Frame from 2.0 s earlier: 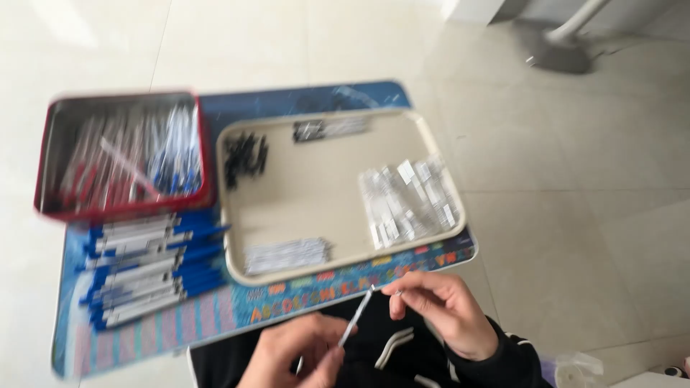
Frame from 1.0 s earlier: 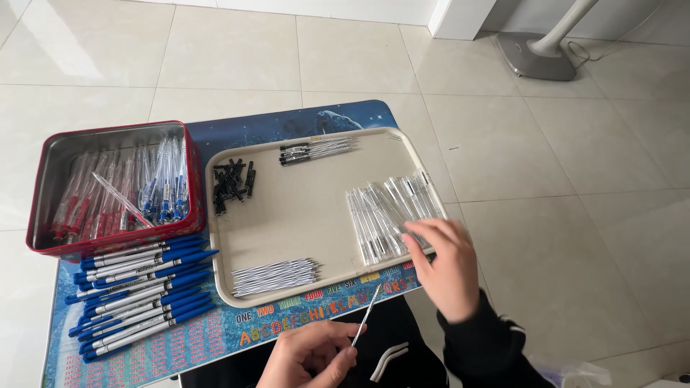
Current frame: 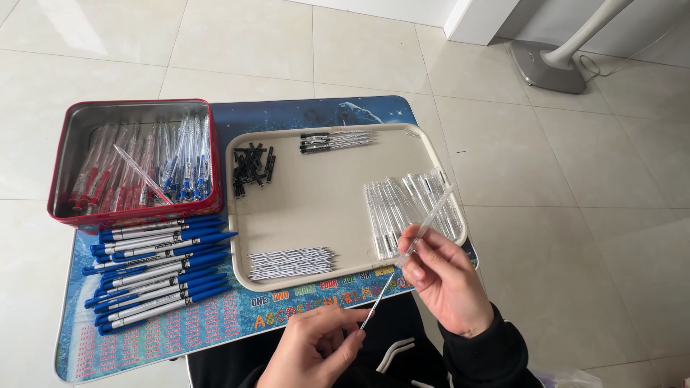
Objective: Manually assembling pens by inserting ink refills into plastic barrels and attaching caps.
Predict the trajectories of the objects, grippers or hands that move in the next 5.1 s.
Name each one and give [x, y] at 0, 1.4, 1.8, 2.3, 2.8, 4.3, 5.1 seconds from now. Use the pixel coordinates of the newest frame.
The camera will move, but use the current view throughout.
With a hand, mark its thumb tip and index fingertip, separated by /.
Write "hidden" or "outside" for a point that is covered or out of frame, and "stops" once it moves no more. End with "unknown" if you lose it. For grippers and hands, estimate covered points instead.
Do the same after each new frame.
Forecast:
thin ink refill: [376, 303] [384, 288] hidden hidden hidden hidden hidden
clear pen barrel: [425, 225] [437, 258] [417, 268] [413, 271] [406, 277] hidden [342, 151]
black pen cap: hidden hidden hidden hidden [328, 294] hidden [315, 159]
left hand: [362, 333]/[374, 321] [366, 302]/[369, 300] [310, 200]/[306, 196] [253, 188]/[257, 182] [328, 300]/[331, 302] [318, 171]/[327, 168] [307, 233]/[303, 224]
right hand: [419, 246]/[405, 238] [421, 272]/[419, 266] [425, 276]/[422, 266] [419, 280]/[416, 273] [410, 286]/[397, 276] [402, 270]/[393, 243] [447, 255]/[438, 245]

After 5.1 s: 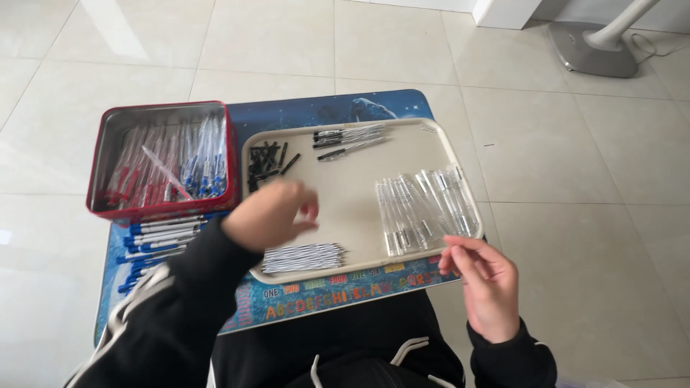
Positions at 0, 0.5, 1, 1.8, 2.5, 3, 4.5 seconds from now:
thin ink refill: hidden hidden hidden hidden [354, 271] [393, 290] [320, 272]
left hand: [316, 228]/[312, 218] [296, 248]/[294, 245] [295, 261]/[287, 263] [310, 291]/[297, 293] [340, 299]/[356, 269] [376, 321]/[394, 292] [311, 302]/[320, 275]
right hand: [455, 253]/[445, 241] [456, 164]/[457, 158] [429, 133]/[425, 133] [428, 132]/[428, 127] [404, 202]/[400, 205] [412, 265]/[406, 270] [377, 221]/[377, 221]

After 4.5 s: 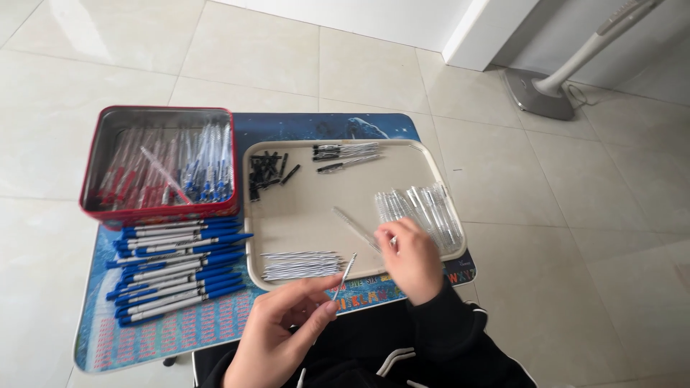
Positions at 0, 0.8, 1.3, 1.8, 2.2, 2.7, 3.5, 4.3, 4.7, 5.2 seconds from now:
thin ink refill: [344, 278] [349, 270] [343, 264] [336, 265] [346, 279] hidden hidden hidden hidden hidden
clear pen barrel: hidden hidden [434, 215] [417, 247] [386, 257] [401, 251] [413, 247] [412, 263] [414, 260] [362, 153]
black pen cap: [290, 175] [290, 175] [290, 175] [290, 175] [290, 175] [290, 175] [333, 186] [390, 257] [387, 251] [335, 157]
left hand: [336, 306]/[343, 281] [344, 295]/[348, 271] [333, 294]/[340, 270] [322, 284]/[337, 268] [328, 298]/[348, 282] [358, 220]/[379, 178] [326, 185]/[323, 189] [399, 244]/[393, 226] [387, 244]/[388, 220] [327, 162]/[328, 162]
right hand: [379, 233]/[378, 234] [428, 219]/[432, 222] [425, 211]/[431, 213] [399, 252]/[401, 236] [403, 256]/[393, 251] [396, 253]/[388, 244] [410, 253]/[408, 243] [397, 265]/[396, 254] [410, 262]/[398, 247] [446, 232]/[464, 200]

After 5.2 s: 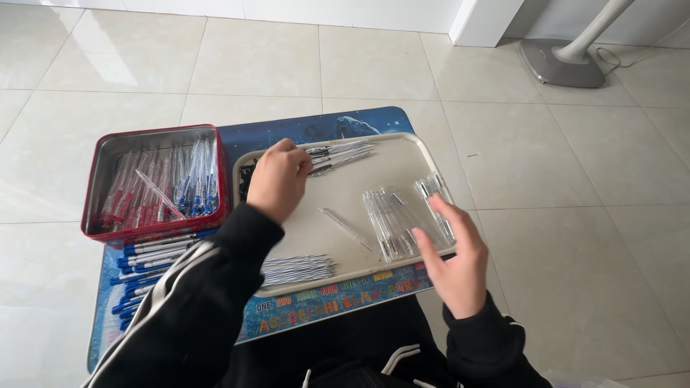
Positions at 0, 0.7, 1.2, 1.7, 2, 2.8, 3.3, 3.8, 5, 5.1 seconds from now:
clear pen barrel: [348, 230] [348, 230] [357, 227] [399, 220] [396, 226] [402, 238] [400, 232] [399, 239] [409, 250] [392, 226]
black pen cap: hidden hidden hidden hidden hidden hidden [352, 210] [355, 244] [369, 255] [362, 245]
left hand: [307, 167]/[307, 166] [293, 256]/[294, 251] [277, 261]/[273, 255] [295, 270]/[292, 280] [316, 265]/[309, 270] [269, 172]/[272, 170] [342, 225]/[338, 224] [349, 253]/[351, 251] [373, 263]/[369, 257] [356, 225]/[360, 227]
right hand: [419, 229]/[434, 194] [368, 244]/[371, 238] [348, 230]/[347, 226] [397, 226]/[389, 225] [386, 234]/[378, 231] [419, 231]/[409, 230] [415, 230]/[401, 228] [405, 236]/[390, 235] [382, 255]/[380, 252] [390, 248]/[388, 229]

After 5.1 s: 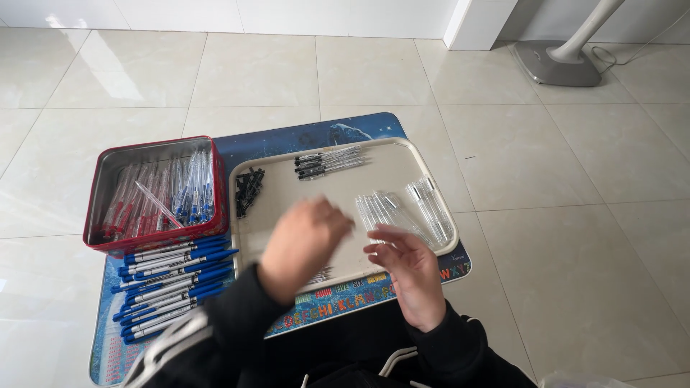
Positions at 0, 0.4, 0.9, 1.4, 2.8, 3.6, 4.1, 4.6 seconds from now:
clear pen barrel: [381, 228] [337, 167] stops
black pen cap: [354, 247] [332, 214] [310, 179] stops
thin ink refill: hidden hidden hidden [301, 250] [311, 277] hidden hidden hidden
clear pen barrel: hidden hidden hidden [381, 235] [357, 250] [393, 241] [385, 244] [386, 245]
left hand: [345, 228]/[349, 229] [301, 162]/[308, 170] [292, 262]/[289, 254] [281, 256]/[277, 261] [311, 281]/[313, 270] [248, 195]/[257, 193] [297, 264]/[297, 271] [300, 265]/[302, 273]
right hand: [377, 249]/[377, 230] [395, 244]/[394, 231] [422, 240]/[422, 231] [371, 244]/[377, 247] [347, 256]/[339, 256] [397, 243]/[388, 236] [380, 248]/[375, 239] [381, 252]/[374, 242]

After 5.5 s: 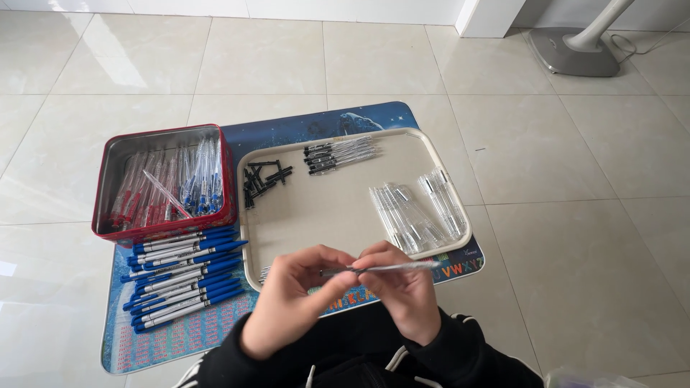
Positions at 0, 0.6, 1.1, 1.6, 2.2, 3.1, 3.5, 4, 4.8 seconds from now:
clear pen barrel: [398, 267] [364, 195] [347, 159] stops
black pen cap: [343, 269] hidden hidden [316, 169] stops
clear pen barrel: hidden hidden hidden hidden [389, 219] [395, 221] [386, 225] [404, 226] [386, 236]
left hand: [355, 278]/[357, 269] [319, 186]/[333, 186] [316, 150]/[314, 153] [290, 268]/[285, 262] [278, 266]/[274, 269] [312, 284]/[318, 280] [325, 273]/[324, 265] [249, 184]/[258, 187] [322, 241]/[320, 227]
right hand: [363, 277]/[355, 269] [390, 243]/[386, 221] [408, 242]/[403, 227] [421, 229]/[418, 225] [385, 227]/[390, 227] [392, 222]/[389, 220] [376, 233]/[369, 232] [414, 219]/[404, 218] [395, 236]/[382, 232]

